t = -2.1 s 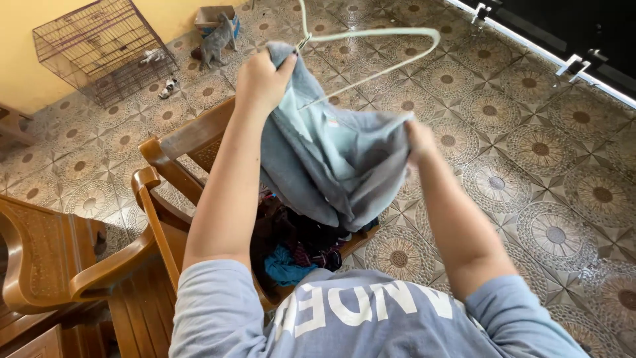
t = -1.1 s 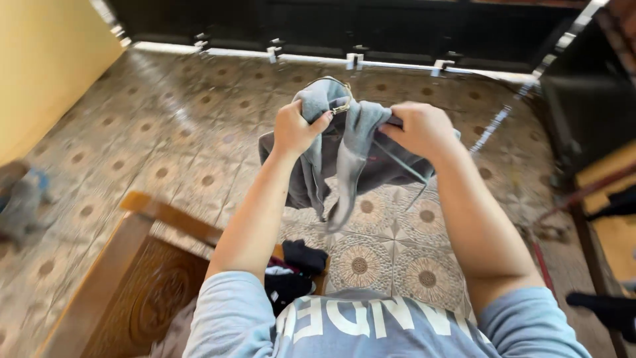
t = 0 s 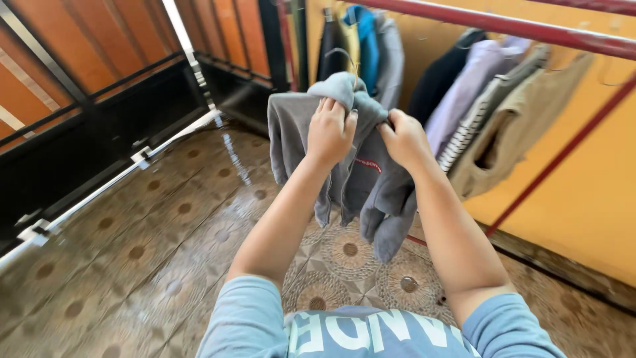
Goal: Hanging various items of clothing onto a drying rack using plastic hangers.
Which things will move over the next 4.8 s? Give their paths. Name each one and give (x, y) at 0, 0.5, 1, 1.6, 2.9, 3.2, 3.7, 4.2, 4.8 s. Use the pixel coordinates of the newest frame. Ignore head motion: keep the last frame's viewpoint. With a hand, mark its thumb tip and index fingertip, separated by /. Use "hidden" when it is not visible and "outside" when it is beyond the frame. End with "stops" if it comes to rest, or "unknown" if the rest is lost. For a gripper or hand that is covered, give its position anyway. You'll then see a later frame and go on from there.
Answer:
gray zip-up hoodie: (353, 164) (406, 99) (388, 92) (399, 109) (434, 171) (429, 155) (358, 167) (310, 154) (304, 141)
white plastic hanger: (350, 72) (427, 16) (424, 35) (439, 44) (421, 93) stops
left hand: (358, 114)/(349, 107) (402, 48)/(404, 27) (403, 64)/(406, 35) (397, 89)/(402, 71) (364, 192)/(357, 214) (360, 186)/(364, 188) (341, 175)/(345, 176) (322, 115)/(336, 114) (271, 136)/(270, 137)
right hand: (382, 125)/(388, 130) (447, 46)/(455, 61) (438, 60)/(447, 75) (454, 72)/(465, 78) (385, 172)/(392, 181) (378, 166)/(377, 169) (368, 176)/(375, 166) (338, 129)/(350, 111) (306, 130)/(312, 129)

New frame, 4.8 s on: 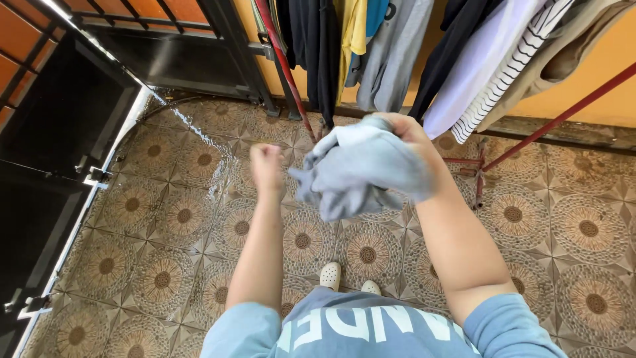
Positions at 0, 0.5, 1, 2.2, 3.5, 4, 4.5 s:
gray zip-up hoodie: (363, 171) (350, 151) (342, 127) (366, 102) (396, 78) (370, 69) (333, 68)
white plastic hanger: (514, 40) (514, 40) (514, 40) outside (487, 15) outside outside
left hand: (277, 147)/(274, 147) (319, 95)/(323, 89) (310, 84)/(324, 73) (377, 1)/(375, 2) (442, 10)/outside outside outside
right hand: (362, 155)/(364, 147) (414, 214)/(402, 189) (364, 125)/(374, 108) outside outside/(471, 1) (416, 95)/(411, 94) (369, 141)/(362, 119)

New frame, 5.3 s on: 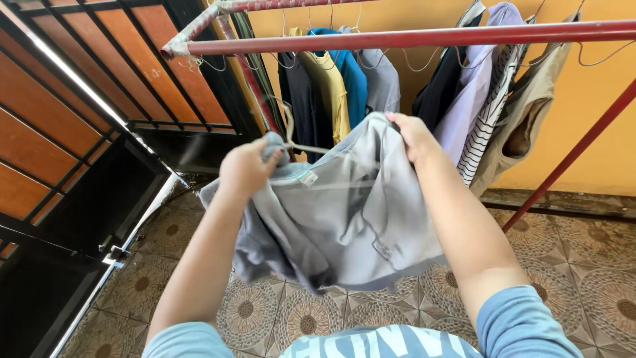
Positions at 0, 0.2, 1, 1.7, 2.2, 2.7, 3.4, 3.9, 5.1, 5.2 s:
gray zip-up hoodie: (328, 214) (336, 209) (403, 140) (414, 145) (387, 141) (403, 181) (397, 180) (398, 176) (392, 156) (389, 158)
white plastic hanger: (303, 157) (306, 146) (414, 37) (422, 36) (420, 110) stops
left hand: (282, 155)/(268, 143) (292, 150)/(279, 141) (390, 65)/(367, 63) (402, 120)/(393, 116) (389, 163)/(383, 158) (393, 193)/(389, 184) (365, 231)/(343, 197) (377, 266)/(353, 201) (384, 188)/(386, 190) (386, 196)/(392, 195)
right hand: (390, 114)/(388, 119) (368, 131)/(366, 116) (443, 84)/(455, 79) (427, 104)/(435, 96) (387, 192)/(389, 188) (379, 258)/(393, 257) (359, 259)/(368, 238) (387, 240)/(389, 227) (406, 202)/(402, 191) (398, 200)/(398, 192)

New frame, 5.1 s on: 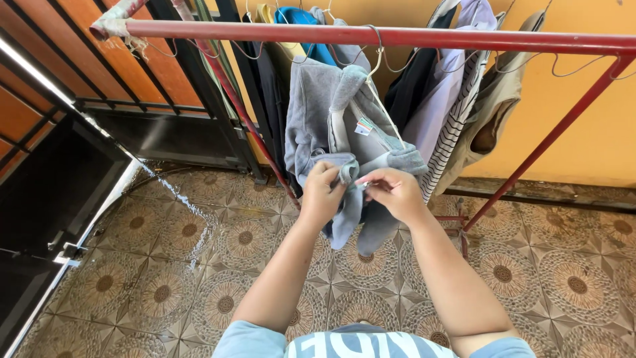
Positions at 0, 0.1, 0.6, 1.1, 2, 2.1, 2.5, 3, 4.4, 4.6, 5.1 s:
left hand: (345, 177)/(347, 179) (346, 185)/(352, 183) (333, 195)/(327, 189) (310, 184)/(313, 185) (312, 189)/(312, 187) (313, 189)/(313, 186) (313, 190)/(313, 187) (313, 194)/(314, 191) (318, 205)/(321, 209) (318, 208)/(322, 211) (320, 211)/(322, 214)
right hand: (366, 190)/(362, 180) (358, 189)/(358, 181) (331, 190)/(332, 184) (332, 191)/(336, 185) (329, 189)/(334, 188) (329, 191)/(334, 189) (331, 196)/(325, 185) (330, 195)/(325, 190) (328, 201)/(327, 201) (329, 214)/(328, 205) (330, 207)/(331, 207)

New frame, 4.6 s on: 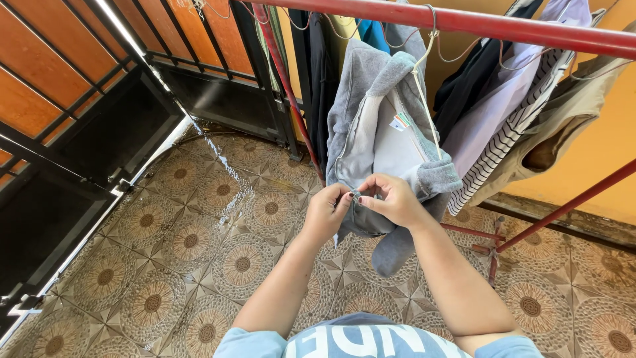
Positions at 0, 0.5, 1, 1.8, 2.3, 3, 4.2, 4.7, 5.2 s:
gray zip-up hoodie: (388, 144) (388, 146) (388, 146) (388, 151) (386, 151) (382, 149) (379, 158) stops
left hand: (349, 195)/(352, 199) (350, 199)/(352, 202) (346, 197)/(353, 201) (346, 204)/(351, 208) (346, 210)/(347, 216) (327, 213)/(328, 217) (306, 215)/(307, 224) (305, 199)/(303, 209) (297, 205)/(298, 218)
right hand: (359, 203)/(360, 195) (361, 196)/(362, 196) (359, 197)/(357, 194) (359, 216)/(361, 210) (355, 213)/(364, 209) (330, 224)/(348, 213) (321, 218)/(323, 229) (319, 207)/(321, 216) (323, 225)/(319, 219)

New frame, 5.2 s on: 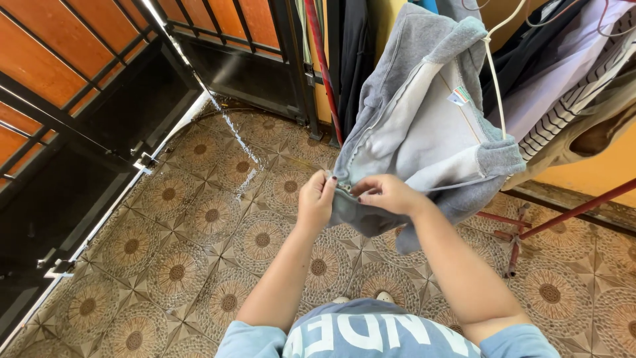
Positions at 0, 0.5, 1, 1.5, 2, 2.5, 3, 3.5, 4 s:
gray zip-up hoodie: (427, 129) (427, 130) (418, 130) (405, 127) (409, 125) (418, 129) (417, 128) (429, 129) (422, 132)
left hand: (334, 178)/(334, 191) (322, 188)/(325, 197) (292, 185)/(297, 189) (273, 181)/(279, 189) (274, 187)/(279, 191) (280, 183)/(285, 185) (282, 185)/(283, 186) (321, 200)/(321, 206) (322, 192)/(321, 202)
right hand: (358, 199)/(352, 193) (343, 199)/(345, 190) (380, 176)/(366, 170) (383, 154)/(377, 149) (383, 134)/(390, 138) (348, 202)/(350, 194) (368, 175)/(370, 173) (328, 199)/(338, 209) (330, 192)/(337, 207)

